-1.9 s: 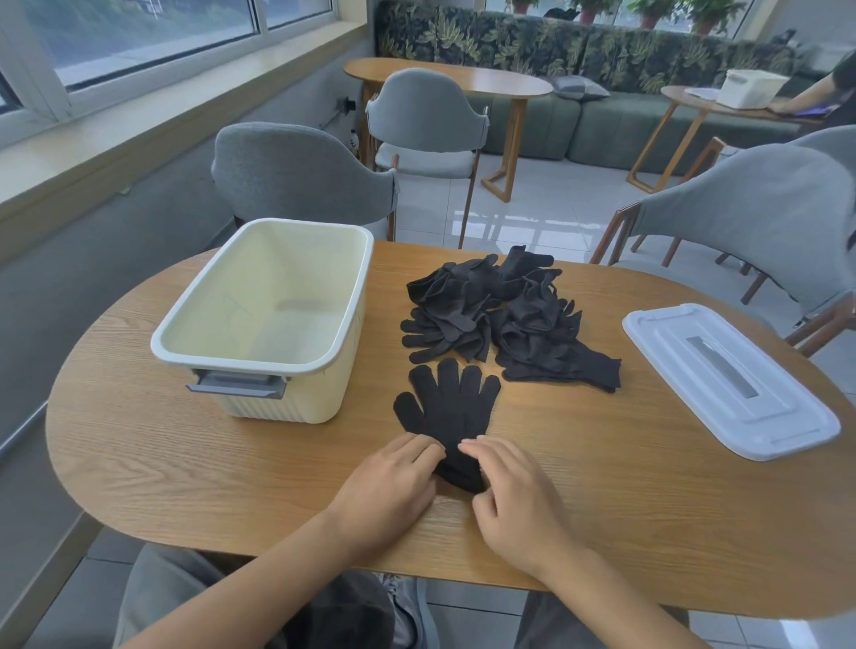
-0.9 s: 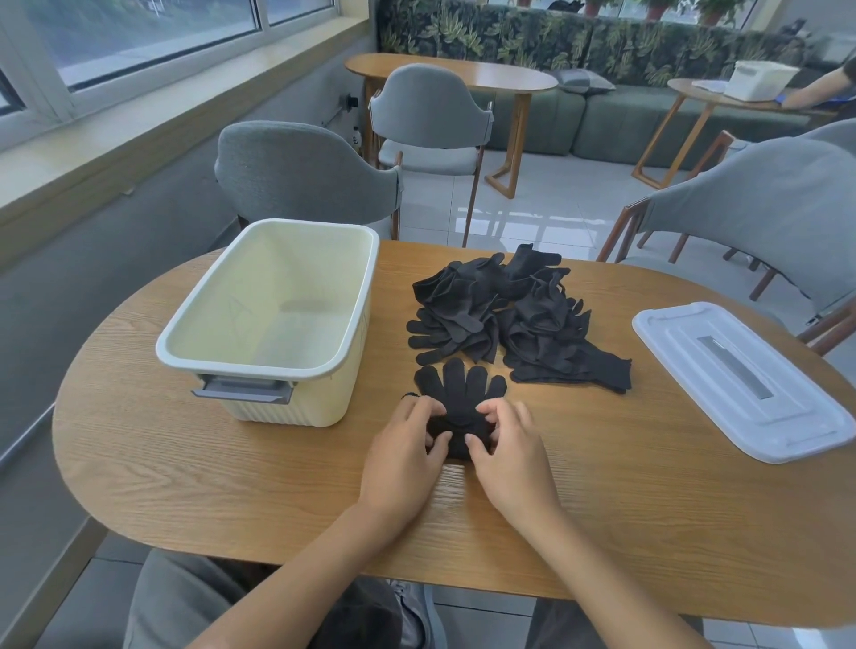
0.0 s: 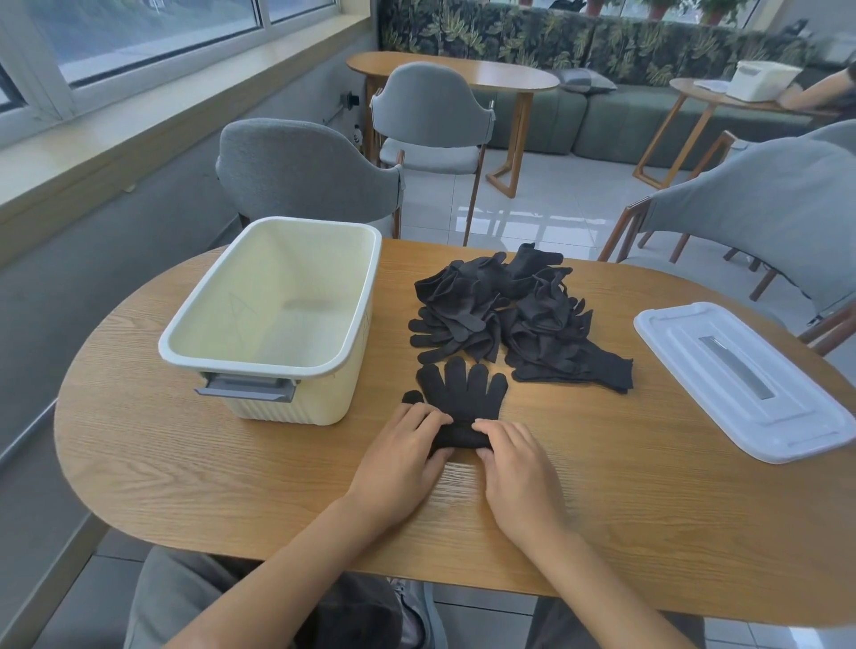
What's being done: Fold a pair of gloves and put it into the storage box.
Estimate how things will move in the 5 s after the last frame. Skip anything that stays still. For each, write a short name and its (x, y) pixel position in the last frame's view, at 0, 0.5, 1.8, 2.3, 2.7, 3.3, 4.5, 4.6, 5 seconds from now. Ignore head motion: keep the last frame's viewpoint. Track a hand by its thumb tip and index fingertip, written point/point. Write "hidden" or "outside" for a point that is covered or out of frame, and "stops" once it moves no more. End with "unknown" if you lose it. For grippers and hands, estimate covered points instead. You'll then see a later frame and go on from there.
pair of black gloves: (460, 411) (459, 416) (457, 409) (459, 410) (459, 404) (459, 411) (365, 308) (334, 302) (279, 315)
left hand: (449, 448)/(450, 419) (444, 426)/(440, 417) (436, 439)/(440, 406) (445, 407)/(446, 395) (447, 393)/(440, 392) (448, 399)/(451, 384) (364, 293)/(367, 283) (335, 289)/(339, 280) (277, 301)/(286, 292)
right hand: (484, 451)/(476, 427) (482, 432)/(483, 420) (475, 443)/(469, 412) (474, 409)/(472, 402) (470, 393)/(478, 390) (474, 401)/(463, 392) (387, 298)/(375, 284) (357, 294)/(347, 278) (309, 304)/(303, 304)

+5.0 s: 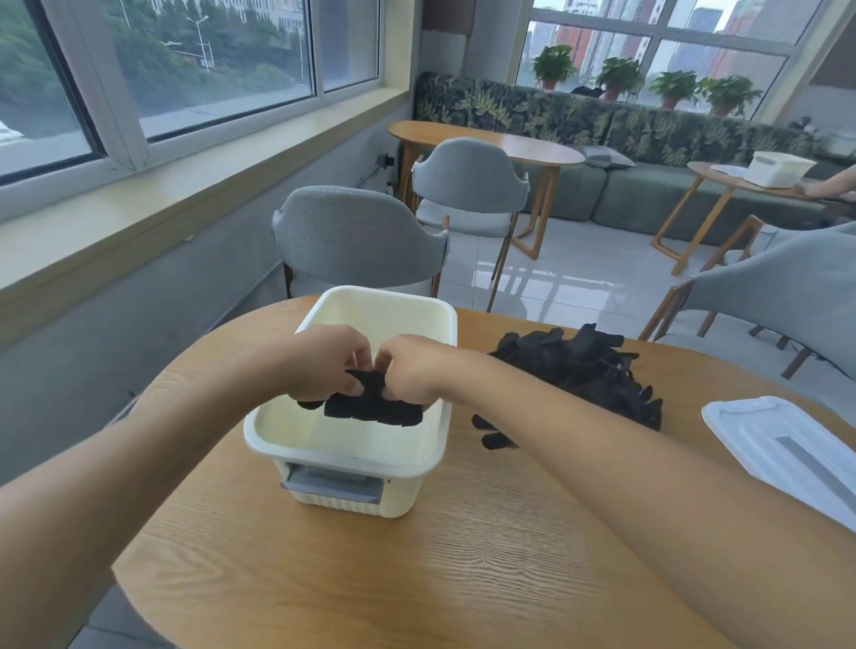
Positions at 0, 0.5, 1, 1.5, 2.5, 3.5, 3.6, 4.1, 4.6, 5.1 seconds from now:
pair of black gloves: (370, 403) (355, 428) (353, 450) (350, 447) hidden (355, 438) stops
black knit glove: (651, 451) (651, 451) (651, 451) (651, 451) (651, 451) (646, 454) (645, 454) (679, 438) (614, 492) (571, 579)
left hand: (360, 382)/(368, 371) (347, 422)/(349, 409) (344, 438)/(353, 414) (345, 435)/(335, 424) (533, 405)/(503, 405) (504, 512)/(483, 462) (504, 512)/(483, 461) (504, 511)/(484, 458) (500, 510)/(482, 464) (493, 509)/(481, 465)
right hand: (393, 387)/(382, 383) (380, 418)/(369, 421) (370, 440)/(377, 428) (381, 441)/(391, 435) (583, 380)/(574, 383) (691, 463)/(700, 452) (691, 463)/(700, 462) (715, 416)/(729, 417) (636, 555)/(613, 494) (568, 541)/(562, 487)

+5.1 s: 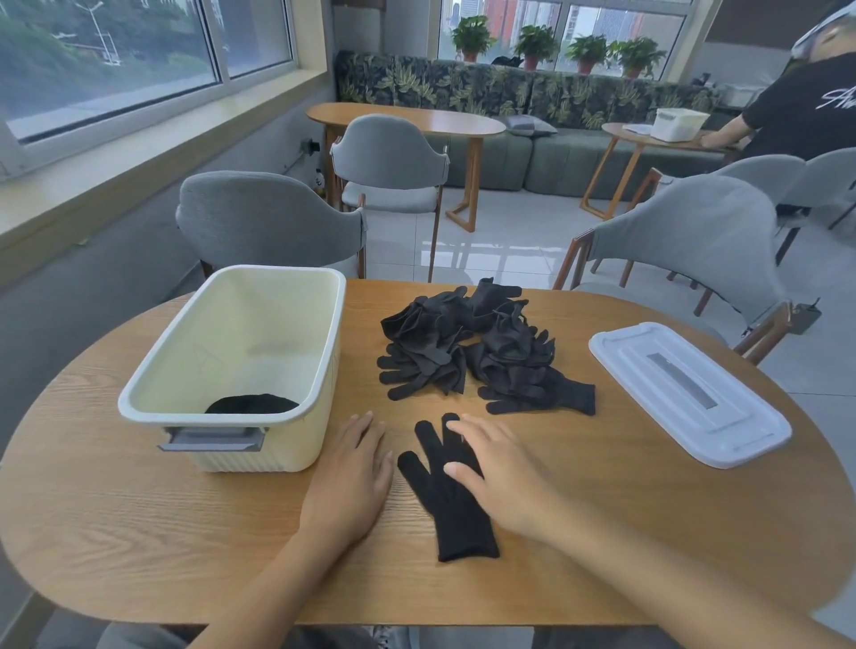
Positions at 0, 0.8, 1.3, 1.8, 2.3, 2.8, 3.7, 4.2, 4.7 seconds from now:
black knit glove: (507, 353) (507, 353) (506, 349) (472, 324) (498, 466) (496, 468) (483, 414) (459, 452) (467, 440)
left hand: (390, 448)/(381, 413) (389, 444)/(381, 412) (389, 443)/(383, 411) (390, 442)/(382, 409) (391, 446)/(383, 413) (394, 458)/(394, 436) (440, 513)/(431, 487) (436, 512)/(427, 489) (446, 524)/(425, 481)
right hand: (449, 461)/(447, 419) (441, 364)/(442, 342) (457, 351)/(456, 346) (484, 255)/(475, 265) (504, 350)/(497, 355) (513, 473)/(561, 487) (463, 446)/(478, 407) (474, 483)/(470, 440) (475, 448)/(481, 444)

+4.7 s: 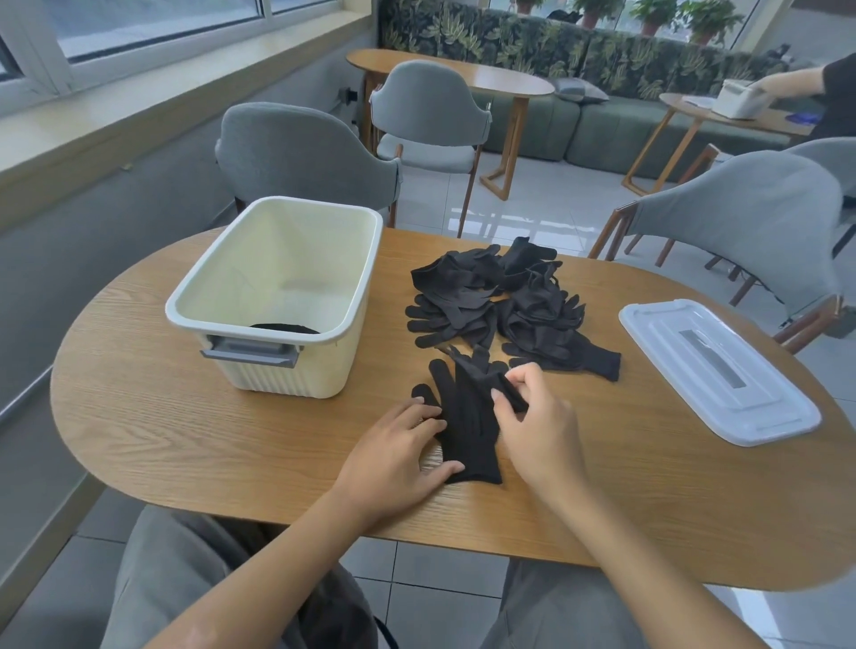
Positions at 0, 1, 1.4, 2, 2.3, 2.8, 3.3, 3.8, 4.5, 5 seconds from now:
black knit glove: (465, 426) (465, 426) (465, 426) (465, 426) (469, 418) (470, 410) (469, 400) stops
black knit glove: (494, 380) (465, 399) (464, 399) (468, 403) (472, 405) (473, 401) (471, 393) stops
left hand: (462, 460)/(444, 421) (452, 454)/(438, 407) (447, 450)/(438, 405) (451, 457)/(451, 442) (471, 481)/(463, 439) (457, 454)/(465, 440) (464, 421)/(458, 393) (464, 429)/(460, 420) (458, 428)/(462, 406) (457, 417)/(455, 406)
right hand: (498, 392)/(505, 388) (484, 451)/(462, 428) (480, 455)/(461, 433) (480, 441)/(475, 411) (495, 435)/(482, 410) (501, 478)/(477, 425) (481, 422)/(484, 412) (484, 421)/(496, 395) (483, 435)/(478, 410) (480, 430)/(485, 414)

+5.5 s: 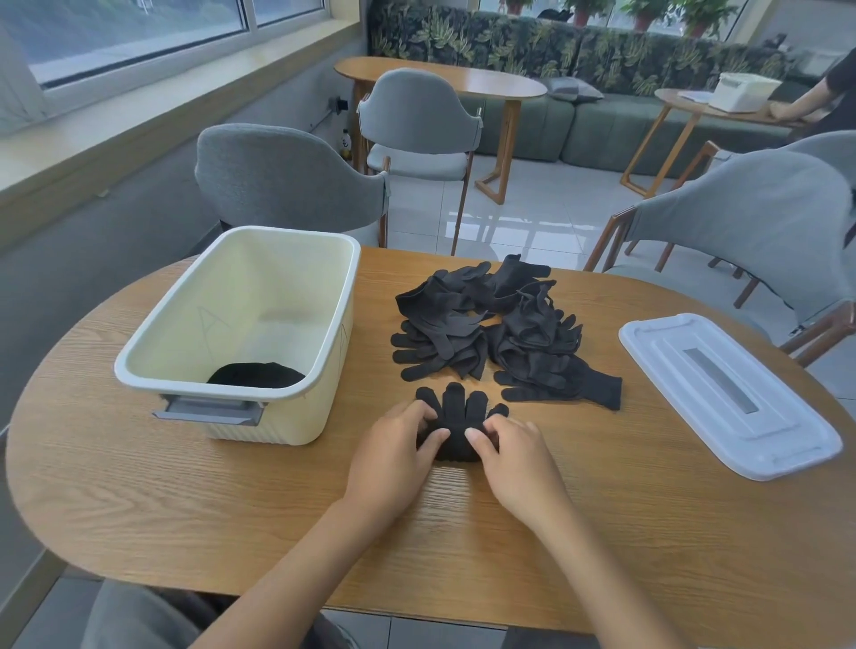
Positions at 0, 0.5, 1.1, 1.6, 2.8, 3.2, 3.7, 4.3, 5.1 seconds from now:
black knit glove: (456, 430) (456, 424) (455, 425) (452, 436) (451, 432) (443, 434) (429, 393) (274, 302) (270, 344)
black knit glove: (456, 427) (456, 422) (455, 423) (452, 433) (450, 431) (443, 433) (427, 391) (270, 300) (269, 342)
left hand: (445, 427)/(436, 418) (445, 453)/(441, 421) (436, 460)/(440, 421) (442, 443)/(439, 425) (443, 415)/(445, 398) (440, 423)/(439, 410) (432, 374)/(432, 364) (278, 291)/(279, 278) (272, 332)/(278, 325)
right hand: (471, 425)/(477, 436) (482, 462)/(472, 430) (476, 461)/(466, 434) (467, 445)/(467, 442) (461, 429)/(453, 401) (465, 427)/(460, 415) (452, 384)/(439, 355) (304, 292)/(295, 286) (294, 331)/(293, 334)

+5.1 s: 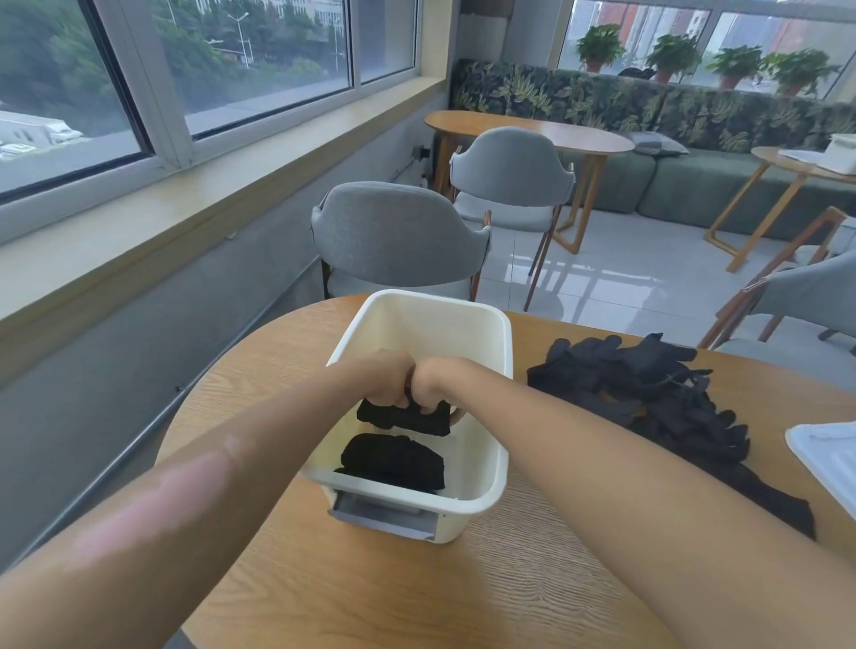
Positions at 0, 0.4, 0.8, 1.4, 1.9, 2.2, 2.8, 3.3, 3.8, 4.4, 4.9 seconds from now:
black knit glove: (592, 402) (592, 402) (592, 402) (592, 402) (592, 402) (592, 402) (570, 394) (559, 406) (604, 392) (667, 461) (630, 529)
left hand: (404, 402)/(406, 392) (403, 412)/(411, 387) (402, 411)/(392, 397) (490, 345)/(468, 332) (628, 423)/(605, 422) (575, 487)/(561, 471) (542, 505)/(522, 461) stops
right hand: (432, 406)/(423, 404) (422, 407)/(424, 400) (420, 411)/(429, 410) (494, 315)/(491, 320) (625, 382)/(616, 393) (629, 425)/(617, 433) (577, 401)/(555, 362) (563, 393)/(537, 372) (606, 355)/(609, 356) (689, 473)/(673, 440) (633, 532)/(619, 493)

